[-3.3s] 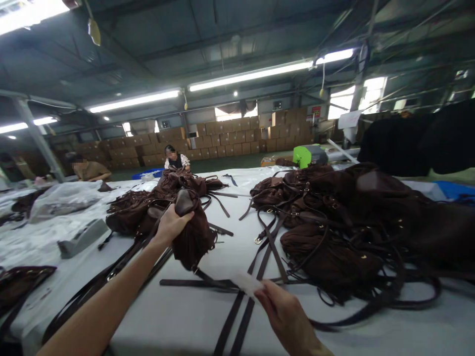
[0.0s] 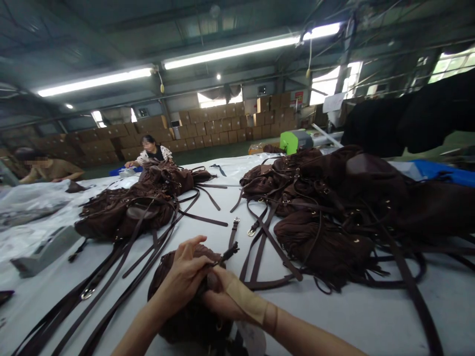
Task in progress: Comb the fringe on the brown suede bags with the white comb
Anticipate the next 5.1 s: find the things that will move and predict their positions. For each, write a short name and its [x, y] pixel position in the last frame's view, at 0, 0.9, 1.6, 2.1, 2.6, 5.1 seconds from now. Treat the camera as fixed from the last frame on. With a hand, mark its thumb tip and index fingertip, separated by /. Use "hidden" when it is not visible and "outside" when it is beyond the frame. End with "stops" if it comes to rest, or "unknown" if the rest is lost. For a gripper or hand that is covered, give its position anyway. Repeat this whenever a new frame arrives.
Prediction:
white plastic comb: [249, 331] hidden [245, 299] [218, 304] [221, 300] [204, 261]
brown suede fringed bag: [189, 302] [180, 291] [183, 294] [180, 296] [186, 299] [181, 315]
left hand: [207, 266]/[213, 269] [201, 270]/[203, 271] [203, 276]/[202, 286] [197, 291]/[192, 268] [205, 292]/[205, 286] [138, 321]/[135, 339]

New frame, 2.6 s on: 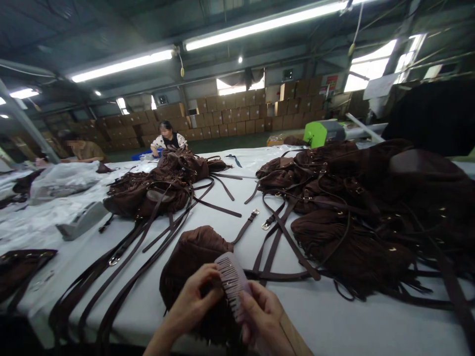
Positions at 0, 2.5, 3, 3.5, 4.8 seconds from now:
white plastic comb: [235, 290] [217, 249] [179, 267] [188, 243] [197, 244]
brown suede fringed bag: [199, 282] [193, 296] [184, 298] [183, 293] hidden
left hand: [217, 279]/[218, 273] [155, 295]/[152, 310] [154, 297]/[151, 313] [147, 288]/[139, 285] unknown
right hand: [240, 292]/[233, 297] [231, 255]/[226, 258] [200, 274]/[193, 274] [205, 242]/[194, 233] [221, 242]/[202, 237]

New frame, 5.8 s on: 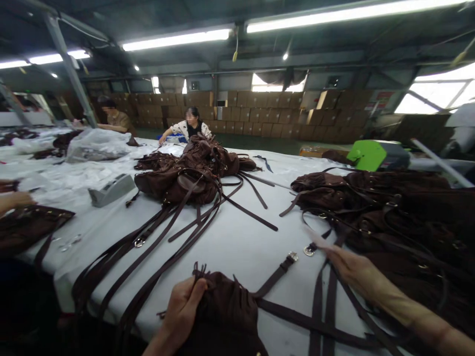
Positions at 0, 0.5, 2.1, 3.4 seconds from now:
white plastic comb: [251, 276] [258, 270] [298, 254] hidden
brown suede fringed bag: [223, 321] [208, 330] [215, 325] [212, 323]
left hand: [200, 281]/[199, 303] [194, 268]/[194, 277] [204, 271]/[201, 288] [189, 304]/[179, 292]

